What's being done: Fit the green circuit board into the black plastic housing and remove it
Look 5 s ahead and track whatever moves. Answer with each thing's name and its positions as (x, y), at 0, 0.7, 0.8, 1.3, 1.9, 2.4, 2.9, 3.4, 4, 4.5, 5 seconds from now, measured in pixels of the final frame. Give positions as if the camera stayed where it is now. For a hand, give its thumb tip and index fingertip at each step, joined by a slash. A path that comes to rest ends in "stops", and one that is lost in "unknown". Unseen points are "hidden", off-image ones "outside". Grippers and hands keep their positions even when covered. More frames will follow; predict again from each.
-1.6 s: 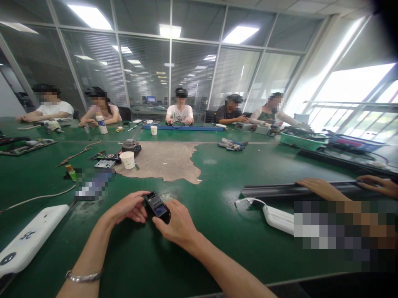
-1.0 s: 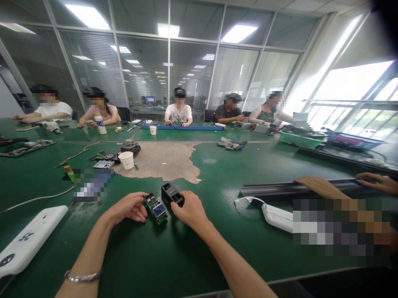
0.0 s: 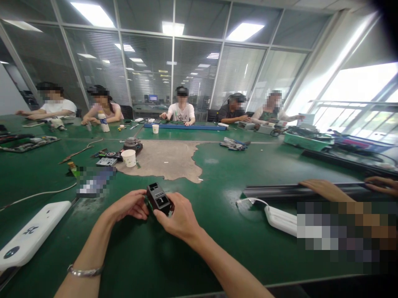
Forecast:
black plastic housing: (159, 199) (158, 206) (159, 205) (174, 194) (173, 192) (158, 200) (157, 206) (169, 190) (180, 194) (169, 193) (159, 202)
left hand: (147, 200)/(151, 193) (148, 199)/(151, 191) (148, 198)/(151, 192) (147, 200)/(151, 193) (147, 200)/(151, 193) (147, 190)/(151, 197) (147, 188)/(151, 194) (146, 187)/(151, 197) (148, 189)/(150, 196) (150, 194)/(150, 199) (147, 203)/(152, 196)
right hand: (159, 211)/(164, 203) (158, 217)/(164, 209) (159, 215)/(164, 209) (178, 199)/(180, 197) (176, 199)/(178, 192) (159, 209)/(163, 200) (157, 219)/(163, 206) (170, 200)/(173, 195) (183, 198)/(189, 197) (174, 200)/(177, 197) (161, 214)/(166, 203)

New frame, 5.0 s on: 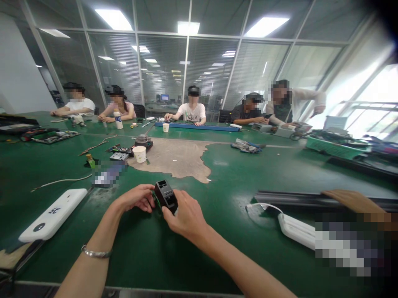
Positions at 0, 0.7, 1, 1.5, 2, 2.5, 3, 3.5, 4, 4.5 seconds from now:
black plastic housing: (166, 197) (165, 197) (165, 199) (170, 190) (184, 175) (193, 186) (188, 176) (171, 185) (170, 186) (167, 189)
green circuit board: (165, 203) (165, 203) (165, 203) (169, 193) (170, 192) (170, 193) (169, 193) hidden hidden hidden
left hand: (155, 197)/(160, 191) (154, 198)/(156, 186) (158, 197)/(161, 187) (163, 187)/(165, 181) (164, 184)/(165, 181) (164, 185)/(164, 183) (163, 185)/(165, 186) (162, 188)/(165, 186) (157, 184)/(159, 181) (158, 183)/(161, 172)
right hand: (168, 208)/(173, 199) (166, 208)/(171, 199) (165, 210)/(171, 199) (167, 199)/(174, 192) (187, 183)/(190, 176) (193, 195)/(200, 187) (191, 185)/(193, 175) (172, 193)/(174, 183) (171, 195)/(173, 182) (169, 199)/(171, 190)

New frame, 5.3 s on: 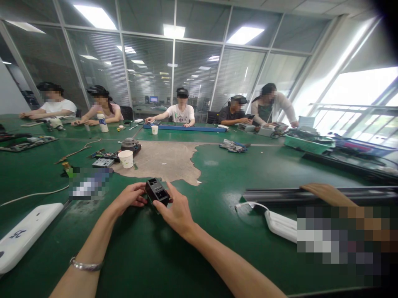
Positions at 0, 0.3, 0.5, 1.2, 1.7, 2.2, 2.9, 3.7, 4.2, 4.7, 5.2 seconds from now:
black plastic housing: (158, 192) (177, 181) (179, 186) (163, 190) (154, 197) (157, 199) (180, 188) (163, 189) (156, 197) (165, 193) (165, 191)
green circuit board: hidden (157, 200) (157, 200) (157, 202) (157, 201) (158, 201) (158, 200) (158, 203) (162, 200) (165, 197) (164, 197)
left hand: (147, 191)/(151, 184) (149, 191)/(151, 187) (148, 192)/(152, 187) (149, 194)/(152, 191) (146, 193)/(150, 184) (149, 192)/(151, 186) (150, 193)/(153, 188) (151, 197)/(156, 190) (146, 197)/(152, 185) (153, 197)/(157, 178) (153, 198)/(156, 180)
right hand: (158, 202)/(167, 181) (177, 186)/(189, 170) (181, 192)/(188, 176) (163, 197)/(172, 176) (155, 207)/(164, 180) (158, 211)/(164, 186) (181, 196)/(188, 177) (165, 198)/(172, 174) (159, 208)/(165, 182) (164, 204)/(173, 181) (164, 200)/(175, 178)

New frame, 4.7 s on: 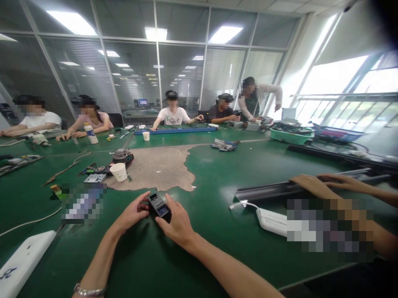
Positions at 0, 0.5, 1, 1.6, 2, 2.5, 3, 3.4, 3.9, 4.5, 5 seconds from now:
black plastic housing: (160, 208) (159, 206) (176, 192) (177, 196) (160, 200) (156, 207) (157, 208) (167, 194) (177, 198) (162, 198) (157, 205)
left hand: (149, 212)/(152, 192) (149, 213)/(151, 193) (149, 214)/(150, 193) (150, 211)/(151, 193) (152, 211)/(153, 196) (148, 212)/(153, 194) (148, 210)/(155, 195) (151, 208)/(155, 193) (151, 208)/(154, 195) (153, 211)/(156, 200) (151, 211)/(154, 197)
right hand: (160, 218)/(167, 194) (160, 215)/(169, 191) (177, 197)/(185, 179) (181, 204)/(186, 183) (164, 208)/(172, 183) (161, 215)/(164, 188) (159, 219)/(164, 193) (170, 201)/(179, 179) (179, 210)/(186, 184) (166, 208)/(174, 183) (161, 217)/(165, 190)

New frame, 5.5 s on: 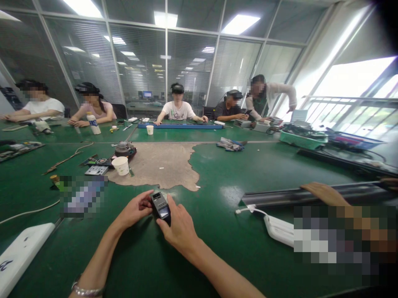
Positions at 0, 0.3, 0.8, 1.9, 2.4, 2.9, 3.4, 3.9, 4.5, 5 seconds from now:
black plastic housing: (160, 206) (163, 202) (183, 196) (160, 203) (160, 209) (177, 195) (181, 199) (162, 203) (159, 208) (166, 196)
right hand: (162, 221)/(169, 195) (165, 213)/(174, 187) (184, 204)/(196, 183) (162, 215)/(173, 186) (159, 225)/(171, 194) (178, 204)/(191, 181) (181, 211)/(192, 185) (164, 212)/(173, 184) (159, 223)/(168, 193) (170, 207)/(180, 182)

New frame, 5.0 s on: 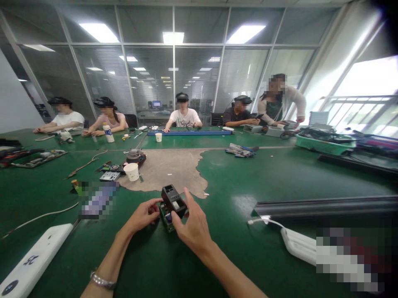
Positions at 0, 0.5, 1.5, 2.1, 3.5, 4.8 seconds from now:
black plastic housing: (173, 201) (188, 205) (169, 208) (167, 213) (189, 202) (167, 214)
left hand: (161, 213)/(164, 201) (161, 214)/(165, 202) (162, 214)/(163, 210) (159, 216)/(163, 200) (163, 217)/(162, 209) (161, 217)/(163, 204)
right hand: (177, 212)/(187, 188) (193, 216)/(200, 190) (169, 220)/(181, 191) (168, 226)/(178, 197) (191, 208)/(199, 187) (170, 227)/(174, 200)

